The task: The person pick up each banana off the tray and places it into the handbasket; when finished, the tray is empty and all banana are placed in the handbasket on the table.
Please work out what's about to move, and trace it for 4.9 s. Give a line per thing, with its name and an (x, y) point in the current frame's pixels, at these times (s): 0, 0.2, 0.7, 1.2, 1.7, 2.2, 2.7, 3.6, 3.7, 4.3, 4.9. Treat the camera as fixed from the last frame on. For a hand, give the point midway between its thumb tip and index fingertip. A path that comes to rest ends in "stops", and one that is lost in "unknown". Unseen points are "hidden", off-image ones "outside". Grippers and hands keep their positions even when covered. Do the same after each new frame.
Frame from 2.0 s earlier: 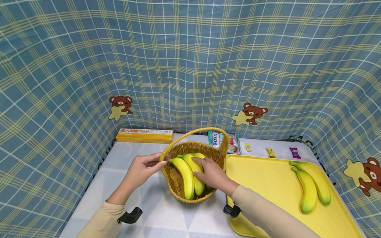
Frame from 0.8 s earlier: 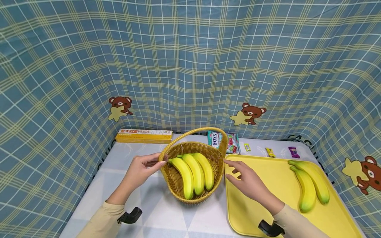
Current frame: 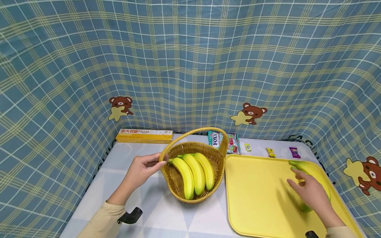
yellow banana: (305, 185) (305, 185) (307, 186) (307, 186) (305, 185) (293, 183) (277, 182) (240, 176) (234, 173) (212, 160) (206, 166)
right hand: (287, 174) (297, 177) (306, 183) (305, 184) (302, 181) (289, 178) (272, 177) (233, 169) (228, 166) (207, 155) (200, 161)

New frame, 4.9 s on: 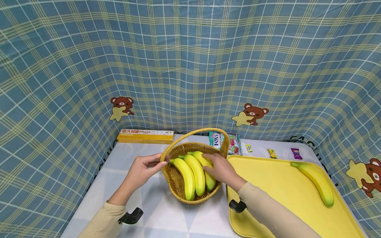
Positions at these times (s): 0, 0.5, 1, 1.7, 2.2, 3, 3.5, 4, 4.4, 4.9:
right hand: (201, 161) (202, 161) (211, 163) (241, 169) (274, 170) (313, 172) (317, 176) (317, 175) (315, 173) (309, 173)

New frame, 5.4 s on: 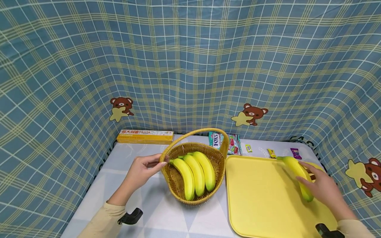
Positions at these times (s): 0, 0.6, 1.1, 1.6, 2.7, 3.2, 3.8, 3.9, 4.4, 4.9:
yellow banana: (301, 175) (282, 173) (262, 177) (231, 174) (182, 174) (179, 177) (177, 179) (178, 179) (176, 181) (176, 181)
right hand: (296, 169) (277, 168) (255, 172) (224, 170) (173, 168) (173, 171) (173, 176) (173, 177) (171, 183) (173, 184)

